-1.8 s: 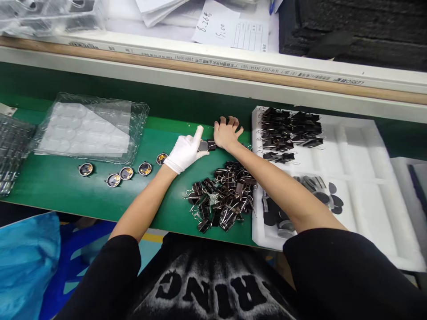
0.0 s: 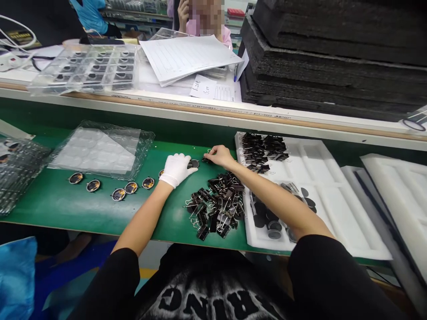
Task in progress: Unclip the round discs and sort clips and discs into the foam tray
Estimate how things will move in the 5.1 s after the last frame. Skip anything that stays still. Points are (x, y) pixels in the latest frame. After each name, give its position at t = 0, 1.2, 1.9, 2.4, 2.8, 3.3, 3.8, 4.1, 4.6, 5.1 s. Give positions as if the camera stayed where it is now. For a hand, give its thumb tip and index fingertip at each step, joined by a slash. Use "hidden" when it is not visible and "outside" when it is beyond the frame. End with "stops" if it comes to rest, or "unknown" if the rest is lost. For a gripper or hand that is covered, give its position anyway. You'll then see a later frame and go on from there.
round watch case with dark disc: (193, 164) (198, 167) (199, 162) (239, 177) (292, 159) (284, 158) (278, 157) (278, 159) (278, 159) hidden
black binder clip: (189, 164) (196, 168) (196, 165) (234, 178) (286, 160) (278, 157) (273, 157) (273, 159) (273, 159) hidden
black binder clip: (207, 158) (205, 165) (209, 158) (246, 177) (299, 160) (291, 157) (284, 157) (282, 159) (282, 159) hidden
round metal watch case: (161, 173) (161, 173) (161, 173) (161, 173) (161, 173) (161, 173) (161, 173) (161, 173) (161, 173) (191, 170)
dark round disc: hidden hidden hidden hidden hidden hidden hidden hidden (281, 192) (222, 164)
left hand: (196, 169)/(189, 160) (204, 171)/(196, 164) (198, 155)/(197, 159) (235, 176)/(217, 181) (203, 156)/(199, 168) (201, 163)/(187, 168) (203, 163)/(189, 168) (199, 160)/(200, 166) (161, 183)/(157, 166) (187, 174)/(192, 164)
right hand: (205, 156)/(210, 158) (205, 144)/(205, 141) (203, 164)/(198, 155) (241, 184)/(237, 179) (292, 164)/(292, 157) (286, 161)/(287, 156) (280, 159)/(284, 155) (276, 194)/(271, 184) (280, 191)/(279, 193) (220, 156)/(220, 163)

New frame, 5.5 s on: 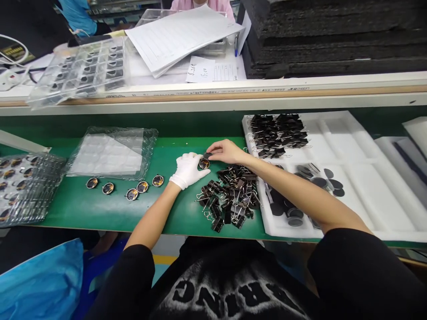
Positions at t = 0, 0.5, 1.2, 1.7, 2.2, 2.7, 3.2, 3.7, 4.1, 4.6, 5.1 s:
dark round disc: (207, 156) (205, 160) (200, 157) (200, 158) (203, 159) (205, 157) (206, 156) (204, 155) (199, 158) stops
black binder clip: hidden hidden (219, 152) (213, 156) (212, 158) (212, 157) (211, 157) (204, 151) (195, 153) (194, 159) (194, 159)
black binder clip: hidden hidden hidden hidden hidden hidden hidden hidden (217, 176) (207, 155) (209, 157)
left hand: (208, 171)/(201, 158) (208, 168)/(204, 151) (203, 163)/(202, 148) (203, 162)/(199, 149) (206, 164)/(202, 152) (209, 165)/(203, 147) (210, 162)/(205, 142) (209, 159)/(200, 142) (202, 165)/(200, 150) (199, 164)/(195, 154) (199, 164)/(196, 154)
right hand: (206, 161)/(206, 155) (208, 164)/(203, 161) (221, 147)/(216, 149) (212, 138)/(208, 137) (211, 135)/(211, 129) (212, 135)/(212, 131) (213, 135)/(213, 131) (206, 137)/(209, 140) (220, 176)/(219, 179) (215, 150)/(210, 157) (208, 146)/(201, 141)

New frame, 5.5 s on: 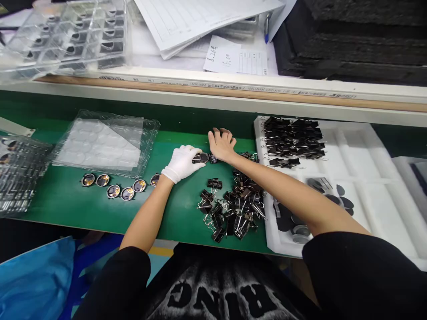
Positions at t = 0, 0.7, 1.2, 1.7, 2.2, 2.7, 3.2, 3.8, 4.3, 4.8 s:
round metal watch case: (202, 158) (206, 159) (200, 152) (230, 177) (325, 156) (323, 154) (313, 160) (313, 160) hidden hidden
dark round disc: (202, 157) (206, 159) (200, 152) (230, 177) (325, 156) (323, 154) (313, 160) (313, 160) hidden hidden
black binder clip: (197, 158) (202, 159) (196, 153) (223, 177) (315, 156) (314, 154) (306, 160) (306, 160) hidden hidden
black binder clip: (213, 158) (213, 159) (205, 150) (236, 175) (331, 156) (330, 155) (319, 160) (319, 160) hidden hidden
round metal watch case: (155, 180) (155, 180) (155, 180) (155, 180) (155, 180) (155, 180) (155, 180) (157, 181) (201, 163) (212, 158)
dark round disc: hidden hidden hidden hidden hidden hidden (347, 189) (336, 179) (245, 167) (216, 158)
left hand: (203, 164)/(200, 154) (208, 165)/(207, 153) (206, 155)/(203, 146) (228, 164)/(212, 178) (210, 143)/(211, 153) (210, 146)/(211, 153) (212, 147)/(211, 155) (159, 178)/(152, 165) (195, 168)/(188, 166) (217, 165)/(211, 155)
right hand: (210, 133)/(212, 130) (213, 134)/(213, 131) (204, 153)/(200, 138) (237, 186)/(235, 179) (326, 157)/(326, 152) (323, 156)/(321, 151) (331, 161)/(329, 151) (340, 179)/(333, 179) (243, 166)/(237, 164) (214, 157)/(217, 155)

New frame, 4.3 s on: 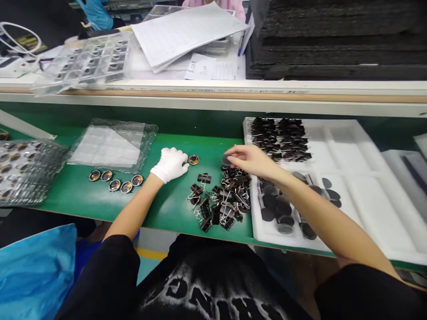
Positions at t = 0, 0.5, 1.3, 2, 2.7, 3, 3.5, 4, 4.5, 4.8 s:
round metal watch case: (193, 160) (204, 156) (202, 154) (199, 155) (201, 156) (204, 157) (206, 157) (205, 159) (201, 159) (195, 161)
dark round disc: (228, 160) (207, 155) (202, 153) (199, 154) (201, 155) (204, 157) (206, 156) (205, 158) (201, 159) (195, 161)
black binder clip: (204, 179) (204, 179) (211, 163) (210, 158) (212, 159) (212, 159) (211, 158) (211, 159) (205, 154) (192, 155)
black binder clip: hidden hidden hidden hidden hidden hidden hidden hidden (224, 164) (213, 154)
left hand: (188, 165)/(182, 164) (208, 162)/(204, 154) (205, 159)/(205, 150) (201, 159)/(196, 153) (203, 161)/(200, 153) (205, 163)/(203, 153) (206, 163)/(206, 153) (209, 165)/(210, 147) (205, 169)/(210, 151) (194, 169)/(189, 143)
right hand: (227, 159)/(222, 158) (206, 156)/(208, 154) (216, 158)/(211, 164) (207, 132)/(211, 133) (214, 135)/(217, 133) (213, 134)/(217, 133) (214, 134)/(217, 133) (214, 125)/(211, 126) (221, 166)/(222, 163) (214, 152)/(212, 156)

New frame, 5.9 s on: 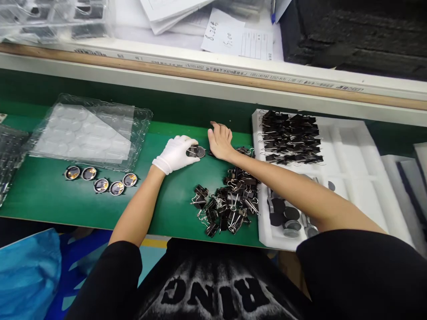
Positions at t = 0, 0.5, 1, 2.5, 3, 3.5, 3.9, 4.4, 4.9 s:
round metal watch case: (199, 152) (204, 148) (206, 144) hidden hidden (335, 128) stops
dark round disc: (199, 152) (204, 148) (206, 144) hidden hidden (335, 128) stops
black binder clip: (193, 151) (200, 148) (200, 147) hidden hidden (329, 127) stops
black binder clip: (211, 152) (209, 149) (212, 145) hidden hidden (341, 130) stops
round metal watch case: (130, 180) (130, 180) (130, 180) (130, 180) (130, 180) (130, 180) (130, 180) (129, 184) (156, 176)
left hand: (198, 159)/(197, 145) (205, 156)/(206, 141) (204, 141)/(199, 148) (195, 145)/(196, 150) (196, 146)/(196, 151) (198, 148)/(198, 155) (199, 148)/(200, 152) (144, 184)/(123, 180) (163, 182)/(152, 173)
right hand: (209, 129)/(209, 123) (212, 129)/(209, 125) (204, 137)/(200, 136) (339, 117)/(346, 113) (323, 126)/(333, 122) (344, 158)/(346, 160) (344, 172)/(348, 173) unknown

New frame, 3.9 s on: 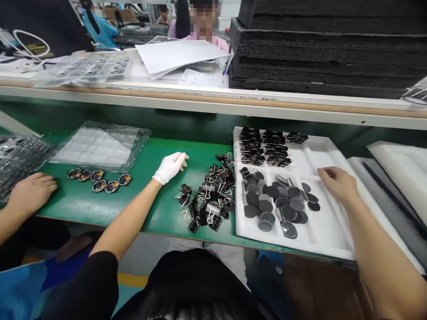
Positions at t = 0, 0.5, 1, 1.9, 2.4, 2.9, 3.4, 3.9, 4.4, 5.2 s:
round metal watch case: (125, 180) (124, 184) (148, 178) (201, 160) (219, 158) (214, 143) (206, 139) (212, 152) (211, 144) (212, 147)
dark round disc: hidden hidden hidden (257, 199) (227, 158) (214, 143) (206, 139) (213, 152) (211, 143) (212, 147)
left hand: (185, 154)/(188, 159) (137, 184)/(120, 181) (154, 183)/(145, 176) (203, 166)/(202, 159) (220, 164)/(221, 154) (217, 142)/(216, 136) (211, 139)/(210, 140) (221, 158)/(221, 159) (216, 145)/(216, 145) (217, 150)/(218, 149)

